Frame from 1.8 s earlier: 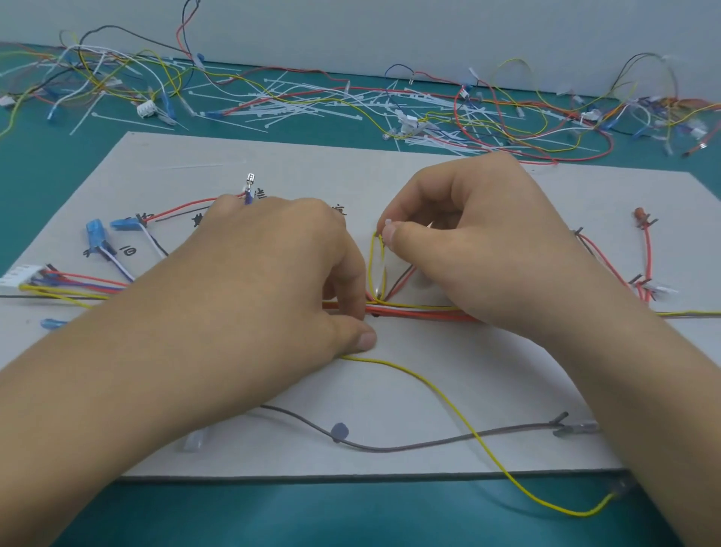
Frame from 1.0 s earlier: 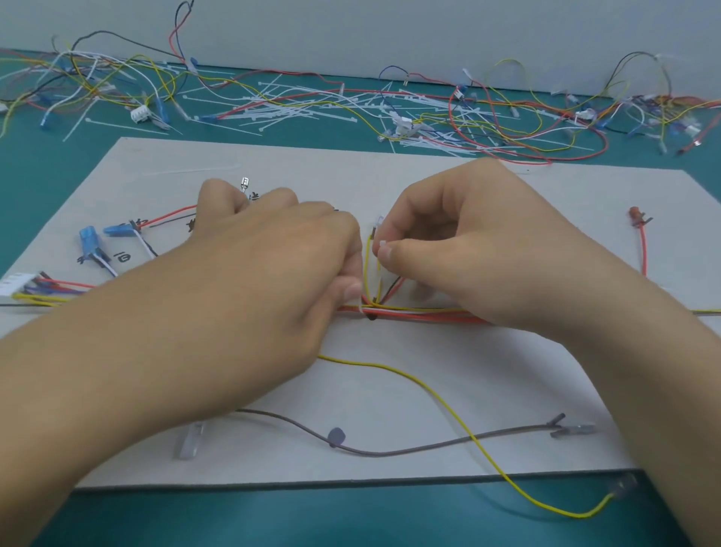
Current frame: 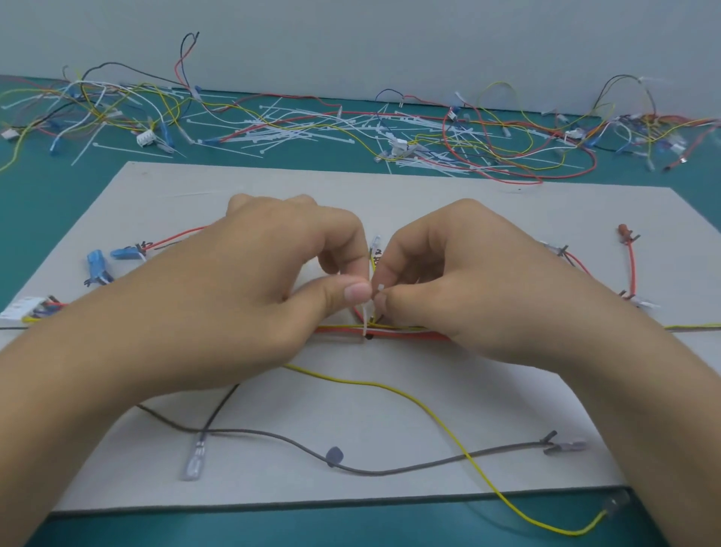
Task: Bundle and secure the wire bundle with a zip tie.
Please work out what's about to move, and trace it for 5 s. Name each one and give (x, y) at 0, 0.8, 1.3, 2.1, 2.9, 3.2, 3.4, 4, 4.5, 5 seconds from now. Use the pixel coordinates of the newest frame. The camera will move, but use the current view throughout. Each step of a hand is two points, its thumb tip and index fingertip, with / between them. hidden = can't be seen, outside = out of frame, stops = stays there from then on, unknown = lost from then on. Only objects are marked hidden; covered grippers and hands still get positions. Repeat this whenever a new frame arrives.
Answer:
white zip tie: (366, 316) (364, 279) (368, 293) (371, 298) (377, 303) stops
left hand: (372, 282)/(369, 287) (380, 280)/(387, 277) (358, 289)/(376, 296) (374, 297)/(372, 271) (375, 297)/(378, 267) (373, 302)/(376, 270) (371, 301)/(374, 264) (372, 296)/(371, 259) stops
right hand: (382, 297)/(380, 305) (376, 305)/(380, 310) (378, 307)/(377, 308) (374, 304)/(377, 301) (374, 315)/(378, 315) (377, 309)/(384, 313) (380, 310)/(384, 316) (373, 315)/(376, 317) stops

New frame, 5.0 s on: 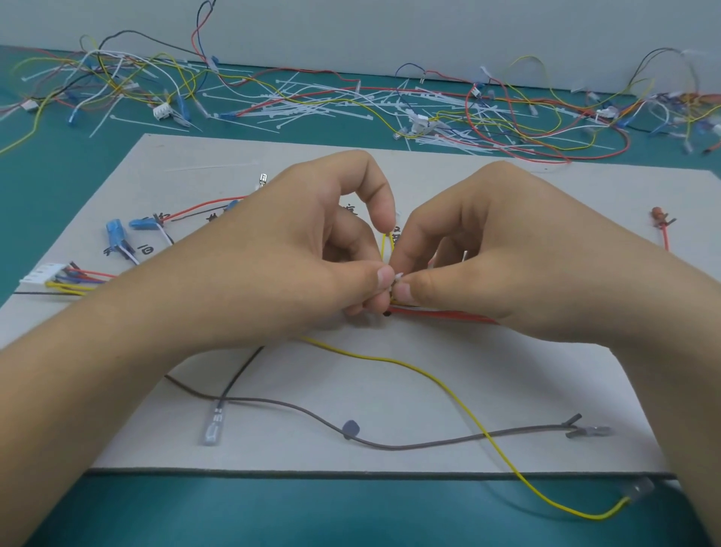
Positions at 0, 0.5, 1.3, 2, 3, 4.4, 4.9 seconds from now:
white zip tie: (397, 280) (382, 270) (426, 205) (393, 264) (395, 267) (362, 293) (390, 271)
left hand: (391, 273)/(390, 232) (371, 269)/(383, 227) (378, 300)/(377, 294) (389, 300)/(364, 296) (375, 298)/(366, 310) (390, 260)/(394, 249) (393, 261)/(399, 242)
right hand: (391, 289)/(396, 293) (376, 285)/(389, 289) (441, 176)/(447, 191) (388, 240)/(406, 247) (392, 246)/(408, 252) (394, 284)/(404, 282) (390, 282)/(402, 278)

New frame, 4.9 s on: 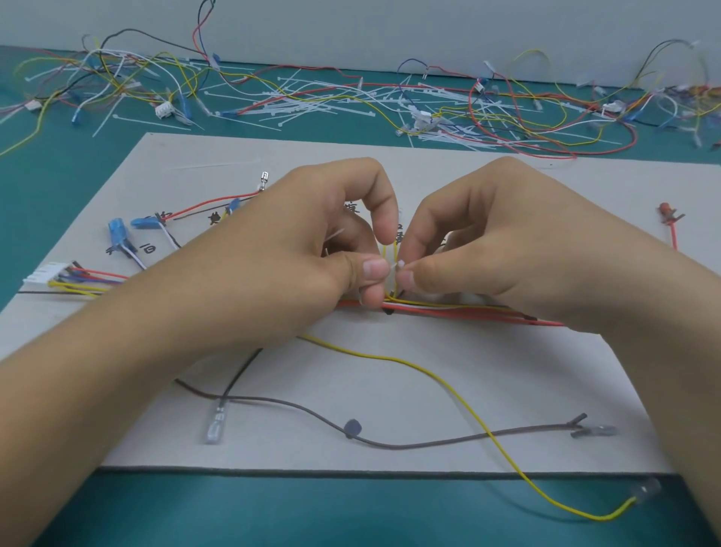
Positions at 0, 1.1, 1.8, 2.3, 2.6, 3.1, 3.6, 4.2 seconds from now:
white zip tie: (392, 268) (385, 280) (371, 286) (373, 289) (376, 292) (377, 291) (398, 269) (406, 247)
left hand: (395, 259)/(401, 239) (393, 264)/(395, 247) (402, 252)/(397, 231) (407, 259)/(400, 236) (406, 269)/(404, 256) (393, 272)/(393, 278) (392, 286)/(398, 292) (392, 291)/(393, 293)
right hand: (392, 280)/(404, 276) (390, 282)/(405, 285) (397, 263)/(405, 274) (399, 265)/(410, 277) (403, 272)/(412, 282) (412, 245)/(403, 262) (419, 209)/(423, 222) (431, 164)/(436, 191)

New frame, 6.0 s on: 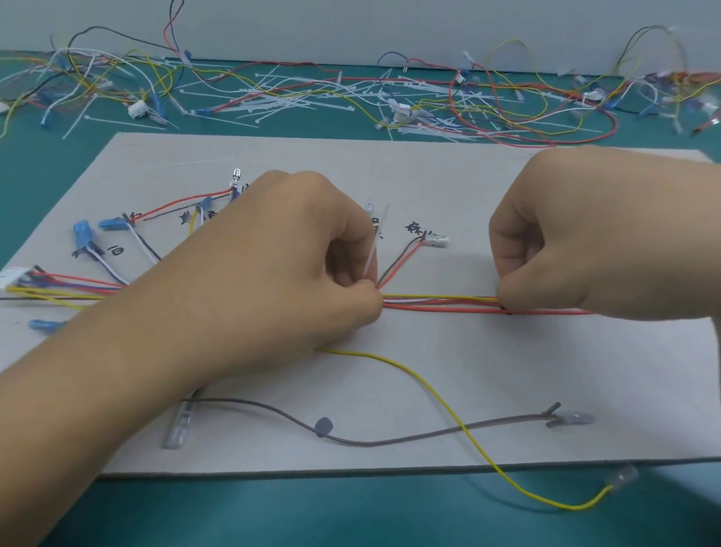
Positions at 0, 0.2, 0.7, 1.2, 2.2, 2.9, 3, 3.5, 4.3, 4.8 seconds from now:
white zip tie: (376, 242) (376, 245) (252, 234) (245, 233) (292, 256) hidden hidden hidden hidden hidden
white zip tie: hidden hidden hidden hidden hidden hidden hidden hidden (388, 125) (387, 63)
multicolored wire bundle: (382, 300) (381, 300) (263, 296) (264, 296) (275, 293) (276, 283) stops
white cardboard layout board: (374, 298) (374, 298) (273, 293) (274, 293) (277, 282) stops
left hand: (364, 286)/(357, 296) (364, 288)/(356, 290) (247, 293)/(264, 286) (254, 301)/(254, 286) (362, 300)/(357, 303) (358, 291)/(356, 295) (359, 291)/(354, 296) (374, 285)/(371, 295) stops

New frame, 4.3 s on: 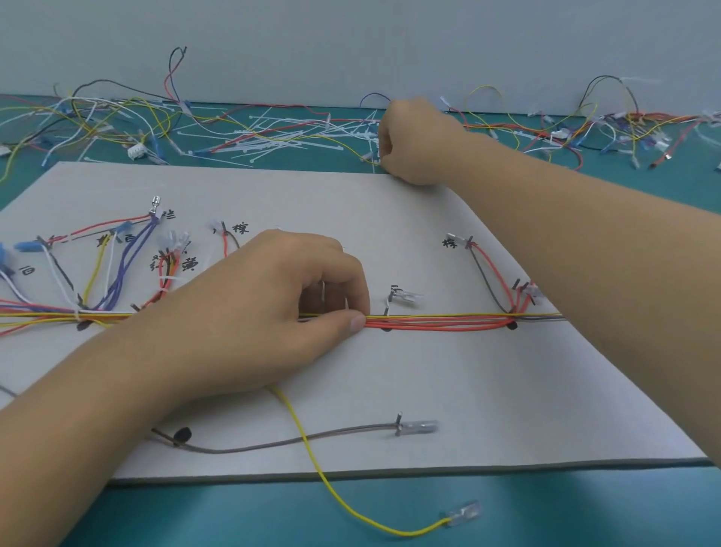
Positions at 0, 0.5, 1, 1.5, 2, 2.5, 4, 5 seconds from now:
white zip tie: (375, 164) (373, 116) (398, 254) (375, 275) (377, 271) (376, 271) hidden (371, 304)
left hand: (364, 318)/(366, 327) (366, 318)/(365, 324) (394, 251)/(394, 264) (390, 277)/(380, 300) (389, 280)/(383, 302) (388, 282)/(380, 301) (391, 340)/(377, 334) (373, 266)/(359, 289)
right hand: (392, 155)/(391, 154) (400, 99)/(388, 107) (411, 185)/(413, 188) (411, 228)/(384, 213) (414, 247)/(399, 229) (397, 248)/(396, 239) (375, 265)/(371, 264) (379, 276)/(377, 279)

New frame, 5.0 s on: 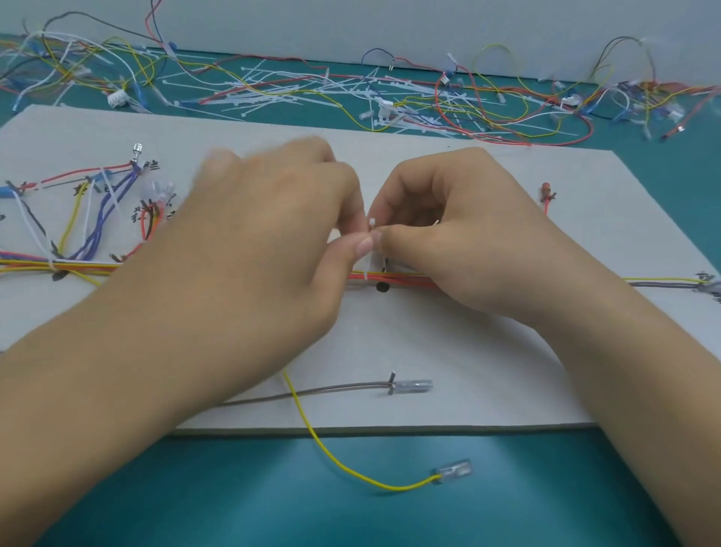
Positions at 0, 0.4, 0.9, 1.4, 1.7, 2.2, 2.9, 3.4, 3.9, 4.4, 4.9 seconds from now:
white zip tie: (367, 262) (386, 266) (386, 245) (388, 236) (388, 239) (387, 242) (392, 247) (393, 249) (385, 248) (382, 265) (380, 259)
left hand: (371, 219)/(356, 243) (382, 233)/(376, 251) (382, 238)/(377, 247) (384, 263)/(380, 266) (379, 263)/(376, 264) (382, 262)/(375, 269) (382, 264)/(378, 264) (386, 260)/(386, 260) (382, 250)/(382, 253) (384, 246)/(381, 257) (380, 254)/(372, 271)
right hand: (376, 235)/(374, 237) (384, 252)/(377, 250) (387, 250)/(380, 250) (392, 248)/(384, 249) (389, 252)/(390, 249) (388, 255)/(391, 254) (404, 238)/(397, 254) (402, 245)/(405, 254) (395, 232)/(393, 242) (398, 222)/(390, 235) (380, 210)/(380, 222)

